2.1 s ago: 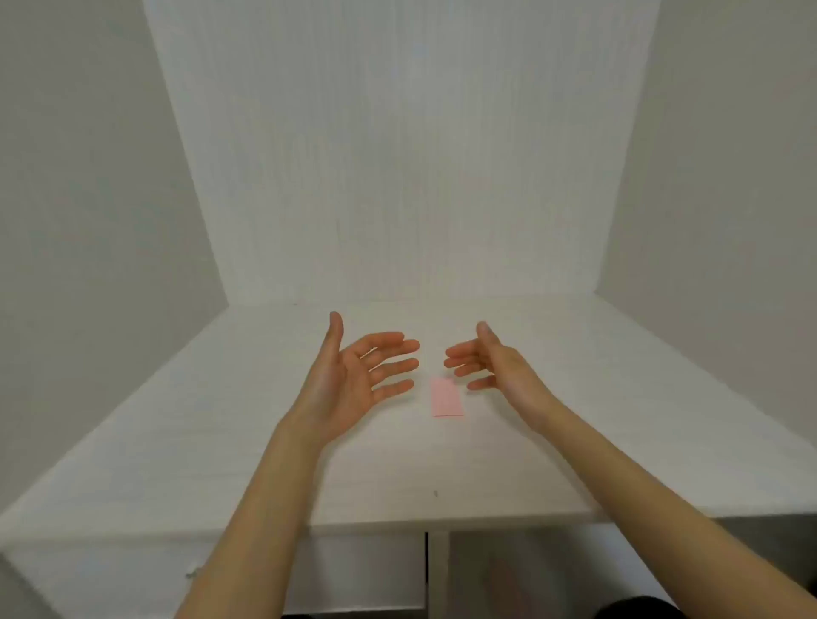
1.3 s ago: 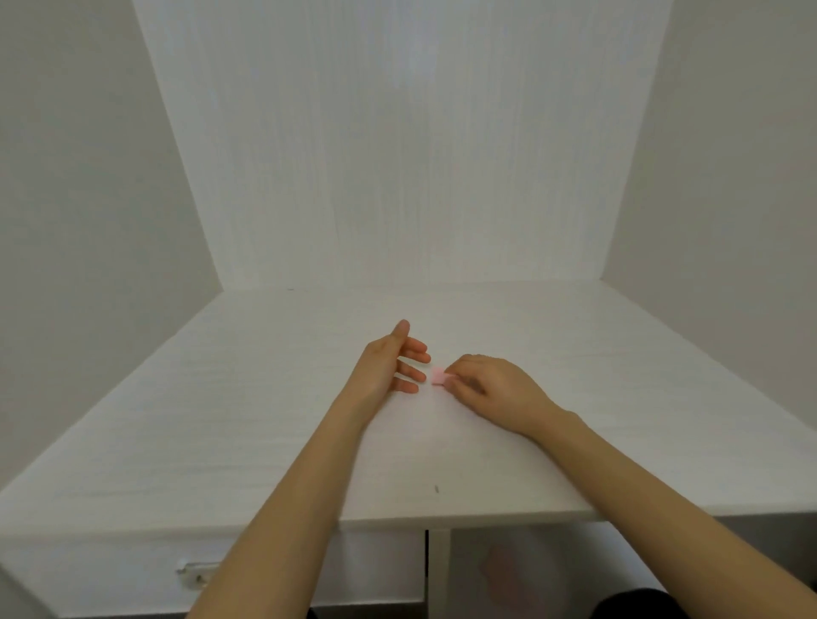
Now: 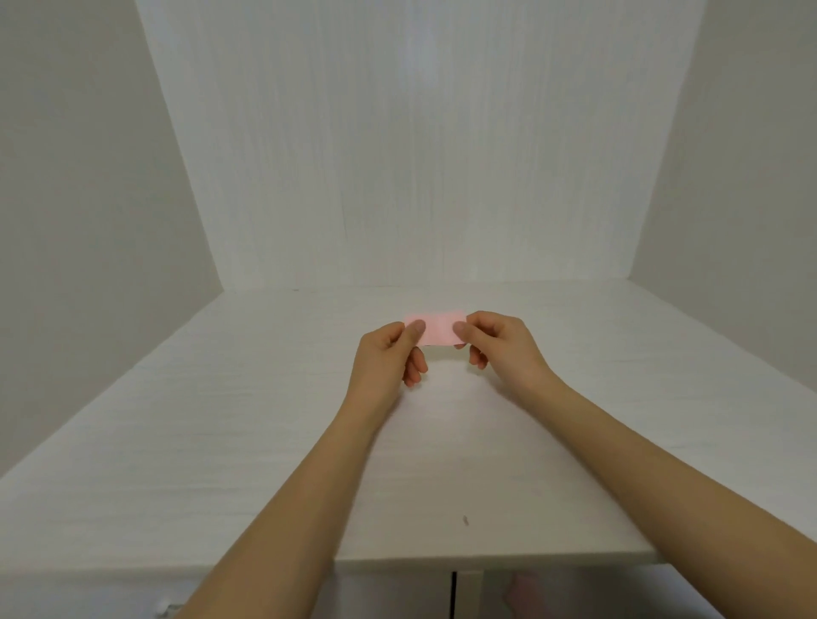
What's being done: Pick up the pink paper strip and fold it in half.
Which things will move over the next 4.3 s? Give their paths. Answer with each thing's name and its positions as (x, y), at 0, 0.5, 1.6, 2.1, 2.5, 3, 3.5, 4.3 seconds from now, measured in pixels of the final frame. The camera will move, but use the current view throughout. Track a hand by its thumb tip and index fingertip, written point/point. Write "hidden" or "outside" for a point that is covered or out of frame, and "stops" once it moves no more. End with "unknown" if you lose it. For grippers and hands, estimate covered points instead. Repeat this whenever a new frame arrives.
pink paper strip: (438, 329) (441, 330) (442, 329) (407, 401) (408, 382) (408, 354) (422, 338) (442, 338)
left hand: (418, 323)/(422, 349) (423, 323)/(437, 321) (408, 325)/(418, 344) (394, 354)/(416, 336) (407, 383)/(406, 346) (410, 352)/(414, 330) (407, 324)/(413, 325) (444, 332)/(442, 328)
right hand: (458, 323)/(457, 343) (457, 330)/(455, 349) (474, 308)/(461, 310) (442, 352)/(433, 348) (410, 399)/(415, 359) (423, 365)/(422, 367) (439, 331)/(436, 329) (443, 336)/(447, 339)

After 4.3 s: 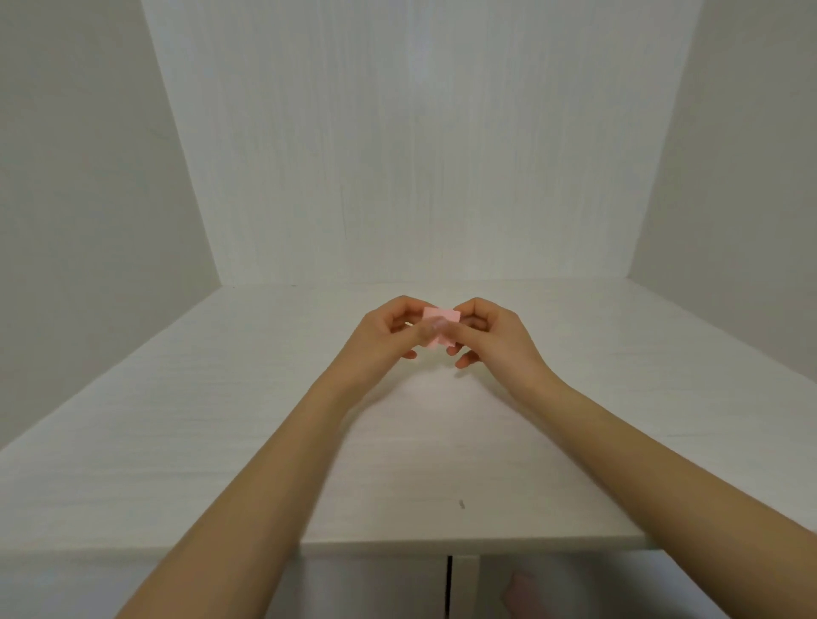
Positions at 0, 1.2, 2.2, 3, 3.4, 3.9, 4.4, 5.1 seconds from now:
left hand: (443, 317)/(440, 315) (422, 303)/(427, 311) (418, 295)/(418, 315) (422, 302)/(422, 316) (423, 304)/(420, 315) (425, 308)/(419, 317) (417, 306)/(418, 321) (416, 320)/(418, 325)
right hand: (441, 324)/(445, 327) (444, 311)/(436, 313) (443, 313)/(431, 314) (444, 314)/(433, 314) (443, 315)/(433, 317) (444, 317)/(434, 322) (445, 319)/(439, 327) (449, 320)/(444, 330)

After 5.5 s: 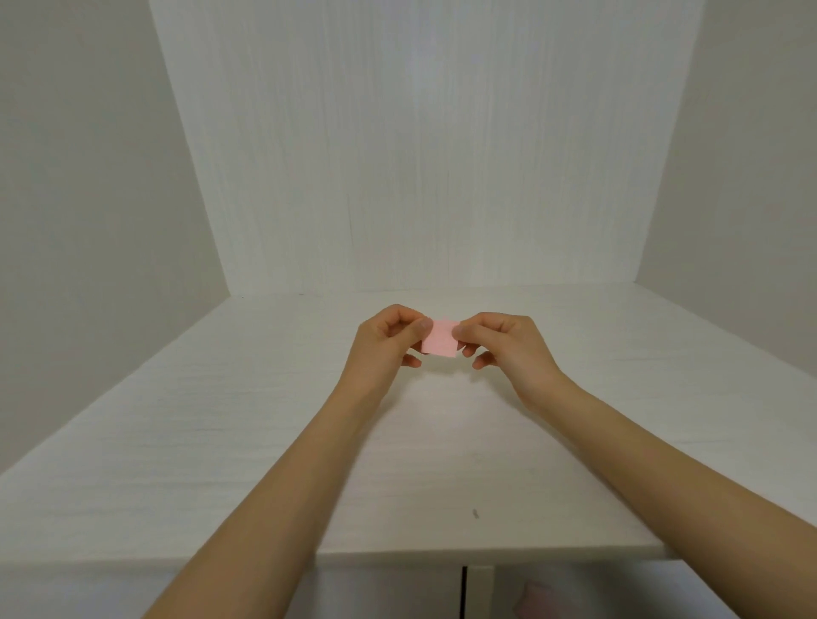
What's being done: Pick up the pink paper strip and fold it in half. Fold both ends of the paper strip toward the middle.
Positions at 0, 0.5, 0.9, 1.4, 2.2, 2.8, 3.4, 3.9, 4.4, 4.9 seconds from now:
pink paper strip: (442, 338) (445, 330) (441, 331) (452, 362) (459, 334) (455, 366) (435, 331) (450, 332) (452, 336) (450, 327)
left hand: (425, 326)/(428, 332) (427, 330)/(429, 335) (418, 336)/(420, 340) (438, 343)/(440, 351) (404, 324)/(402, 331) (442, 352)/(440, 359) (415, 322)/(422, 332) (445, 350)/(453, 305) (457, 349)/(455, 325) (450, 334)/(459, 320)
right hand: (457, 329)/(452, 340) (458, 324)/(456, 337) (458, 323)/(449, 338) (450, 337)/(448, 343) (467, 312)/(464, 316) (458, 346)/(461, 352) (449, 337)/(441, 347) (461, 327)/(458, 342) (467, 312)/(452, 339) (461, 320)/(447, 332)

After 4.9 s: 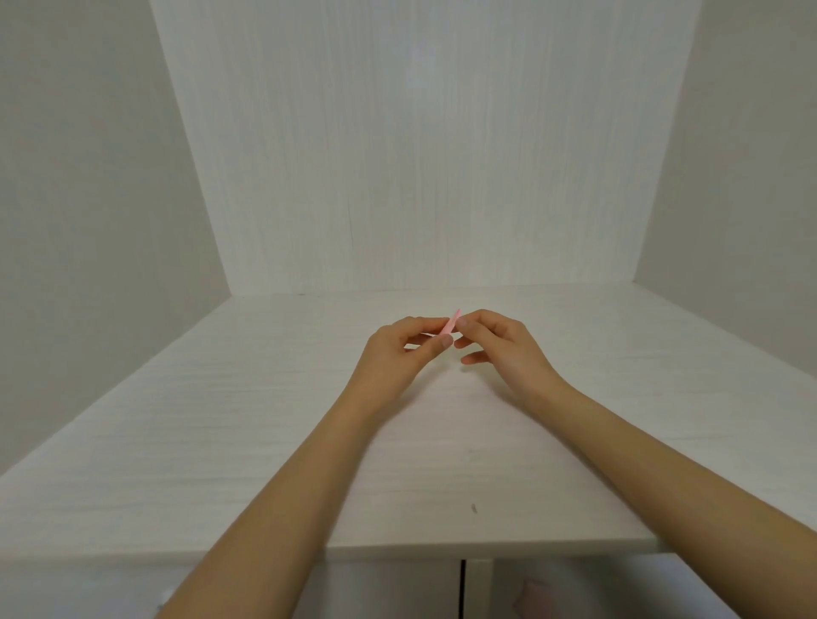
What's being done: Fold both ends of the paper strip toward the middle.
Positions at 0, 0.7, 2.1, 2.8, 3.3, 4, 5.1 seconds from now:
pink paper strip: (449, 325) (442, 332) (467, 312) (456, 342) (455, 340) (465, 318) (465, 325)
left hand: (449, 332)/(457, 319) (419, 328)/(431, 331) (409, 336)/(434, 324) (444, 328)/(446, 335) (443, 350)/(450, 341) (436, 340)/(456, 322) (435, 337)/(446, 336)
right hand: (460, 319)/(446, 330) (463, 328)/(464, 344) (474, 305)/(447, 317) (451, 337)/(452, 340) (461, 324)/(455, 325) stops

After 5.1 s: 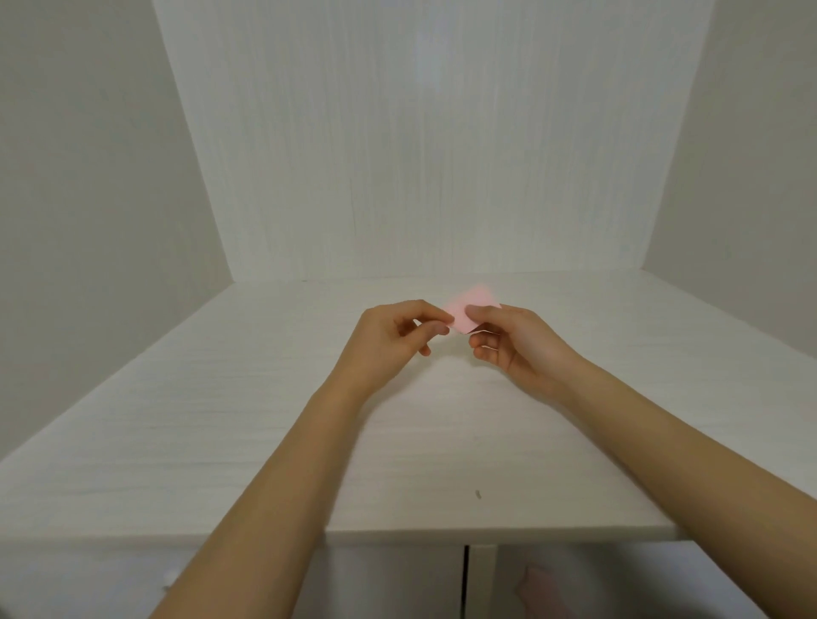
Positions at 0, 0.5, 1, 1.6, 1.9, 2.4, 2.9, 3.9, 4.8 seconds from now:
pink paper strip: (470, 310) (461, 310) (451, 330) (451, 324) (450, 321) (446, 327) (441, 330) (441, 331) (448, 337)
left hand: (439, 323)/(451, 321) (431, 312)/(431, 316) (433, 322)/(434, 319) (433, 305)/(445, 311) (431, 304)/(445, 307) (436, 306)/(440, 310) (437, 306)/(437, 314) (438, 306)/(434, 319) (435, 303)/(440, 309)
right hand: (466, 310)/(456, 314) (455, 324)/(444, 319) (457, 329)/(443, 321) (459, 312)/(447, 312) (460, 309)/(447, 309) (454, 313)/(441, 312) (450, 316)/(438, 314) (449, 318)/(437, 318) (451, 321)/(448, 331)

